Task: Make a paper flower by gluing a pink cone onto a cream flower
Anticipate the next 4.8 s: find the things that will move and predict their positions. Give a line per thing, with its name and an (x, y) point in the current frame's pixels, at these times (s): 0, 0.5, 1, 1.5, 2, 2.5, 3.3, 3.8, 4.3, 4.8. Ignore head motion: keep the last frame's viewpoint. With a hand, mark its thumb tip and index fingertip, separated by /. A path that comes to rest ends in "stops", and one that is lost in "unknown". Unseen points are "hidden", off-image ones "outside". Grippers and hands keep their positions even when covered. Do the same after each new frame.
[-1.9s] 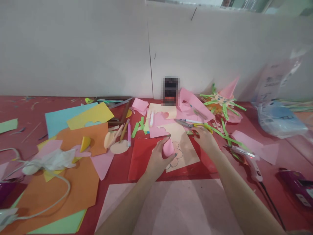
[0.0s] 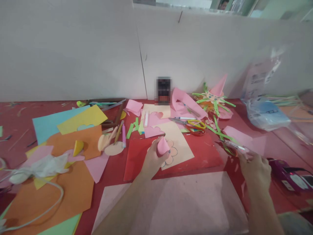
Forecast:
pink paper cone: (163, 146) (163, 145) (164, 145) (162, 146) (163, 145) (165, 144) (172, 147) (174, 146) (175, 138) (175, 140)
cream paper flower: (169, 153) (169, 153) (169, 153) (169, 153) (169, 153) (169, 153) (174, 155) (175, 156) (178, 146) (179, 148)
pink hot glue gun: (245, 151) (251, 150) (245, 146) (236, 148) (235, 147) (226, 146) (207, 152) (211, 152) stops
left hand: (168, 151)/(163, 140) (170, 151)/(164, 138) (170, 151)/(162, 135) (167, 149)/(160, 136) (167, 150)/(161, 136) (167, 150)/(163, 139) (172, 161)/(168, 139) (177, 145)/(175, 125) (179, 136)/(176, 118) (178, 150)/(171, 129)

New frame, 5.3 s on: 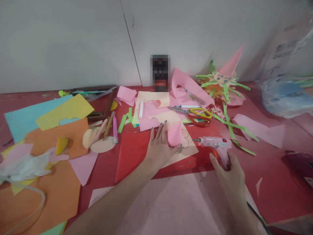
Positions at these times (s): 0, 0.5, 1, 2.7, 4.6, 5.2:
pink paper cone: (175, 134) (175, 134) (175, 134) (178, 133) hidden (183, 139)
cream paper flower: (179, 142) (180, 143) (178, 141) (183, 141) hidden (186, 147)
pink hot glue gun: (218, 145) (224, 144) (227, 144) (223, 144) (222, 143) (218, 143)
left hand: (178, 146)/(169, 123) (184, 140)/(164, 115) (188, 160)/(186, 137) (184, 144)/(180, 114) unknown
right hand: (210, 155)/(221, 153) (216, 154)/(224, 154) (219, 154)/(224, 154) (216, 154)/(222, 154) (221, 155)/(224, 151) (217, 154)/(223, 150)

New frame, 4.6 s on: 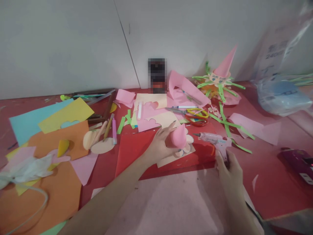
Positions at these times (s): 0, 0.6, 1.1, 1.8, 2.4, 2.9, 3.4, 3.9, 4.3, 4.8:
pink paper cone: hidden (180, 139) (180, 141) (178, 139) (178, 140) (176, 134) stops
cream paper flower: hidden (183, 147) (184, 148) (182, 147) (181, 147) (180, 142) (179, 140) stops
pink hot glue gun: (218, 142) (215, 141) (216, 143) (213, 144) (221, 143) (222, 143) (222, 143) (213, 152) (206, 150) (204, 150)
right hand: (217, 154)/(221, 150) (213, 153)/(220, 148) (214, 154)/(222, 150) (214, 154)/(221, 149) (219, 153)/(224, 151) (215, 151)/(225, 150) (211, 153)/(226, 149) (210, 165)/(220, 159) (206, 163)/(214, 157) (205, 162)/(212, 157)

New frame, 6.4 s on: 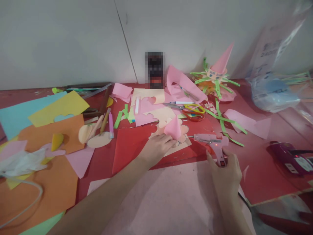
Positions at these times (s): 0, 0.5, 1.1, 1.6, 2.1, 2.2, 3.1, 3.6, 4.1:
pink paper cone: (173, 128) (173, 128) (174, 128) (175, 127) (175, 128) (176, 127) (173, 132) (184, 116) (220, 108)
cream paper flower: (176, 134) (177, 136) (178, 136) (178, 136) (177, 137) (177, 136) (170, 139) (169, 118) (199, 110)
pink hot glue gun: (215, 141) (222, 141) (215, 141) (204, 142) (208, 140) (208, 140) (216, 144) stops
cream paper sheet: (170, 138) (170, 138) (170, 138) (170, 138) (170, 138) (170, 138) (166, 142) (163, 138) (163, 139)
left hand: (171, 144)/(175, 144) (172, 137)/(167, 125) (177, 139)/(167, 119) (174, 140)/(169, 123) (174, 140)/(170, 123) (169, 137)/(166, 121) (152, 145)/(153, 140) (158, 150)/(154, 134) (161, 169)/(164, 151)
right hand: (208, 153)/(221, 149) (213, 152)/(226, 150) (208, 152)/(220, 149) (201, 153)/(212, 148) (204, 151)/(215, 147) (204, 150)/(215, 147) (175, 120)/(174, 117) (205, 103)/(199, 108) (253, 100)/(241, 108)

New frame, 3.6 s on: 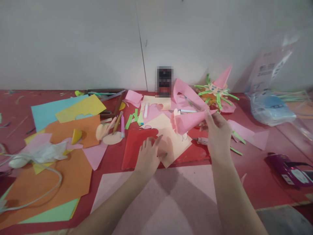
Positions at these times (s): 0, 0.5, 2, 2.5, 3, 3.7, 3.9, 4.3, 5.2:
pink paper cone: (188, 121) (219, 117) (169, 135) (174, 131) stops
cream paper flower: (176, 122) (201, 117) (169, 139) (175, 137) (176, 137) (176, 139) (177, 140) (175, 138) (173, 135)
pink hot glue gun: (204, 142) (204, 142) (204, 142) (213, 145) (213, 143) (221, 142) (219, 142) (215, 142) (211, 144)
cream paper sheet: (169, 140) (168, 141) (89, 117) (92, 117) stops
left hand: (163, 151)/(160, 136) (165, 168)/(168, 153) (101, 129)/(101, 135) (172, 139)/(166, 121) (173, 141)/(168, 125) (175, 138)/(169, 124) (179, 141)/(173, 124) (175, 137)/(168, 121) (170, 143)/(170, 145)
right hand: (206, 112)/(201, 115) (245, 112)/(236, 117) (174, 132)/(167, 127) (223, 150)/(224, 150) (214, 151)/(217, 151) (221, 151)/(227, 149) (220, 150)/(224, 149) (216, 150)/(222, 148) (205, 154)/(218, 150)

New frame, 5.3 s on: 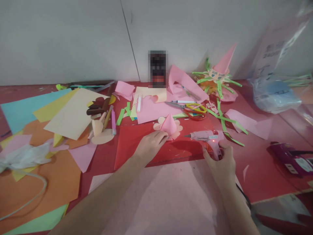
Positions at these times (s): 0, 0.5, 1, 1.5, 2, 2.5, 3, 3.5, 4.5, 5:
pink hot glue gun: (211, 138) (198, 137) (194, 138) (193, 138) (196, 138) (201, 137) (203, 135) (219, 135) stops
left hand: (166, 138)/(166, 139) (167, 137)/(167, 139) (166, 137)/(166, 139) (166, 138)/(166, 139) (166, 137)/(166, 138) (167, 137)/(166, 139) (167, 138)/(167, 139) (169, 143)/(172, 140) (170, 147)/(172, 142) (170, 151)/(171, 143)
right hand: (205, 149)/(217, 144) (196, 148)/(205, 143) (195, 148)/(201, 144) (197, 149)/(200, 144) (199, 149)/(203, 144) (203, 149)/(207, 143) (204, 146)/(209, 141) (214, 144)/(226, 141) (187, 144)/(177, 136) (185, 146)/(177, 139)

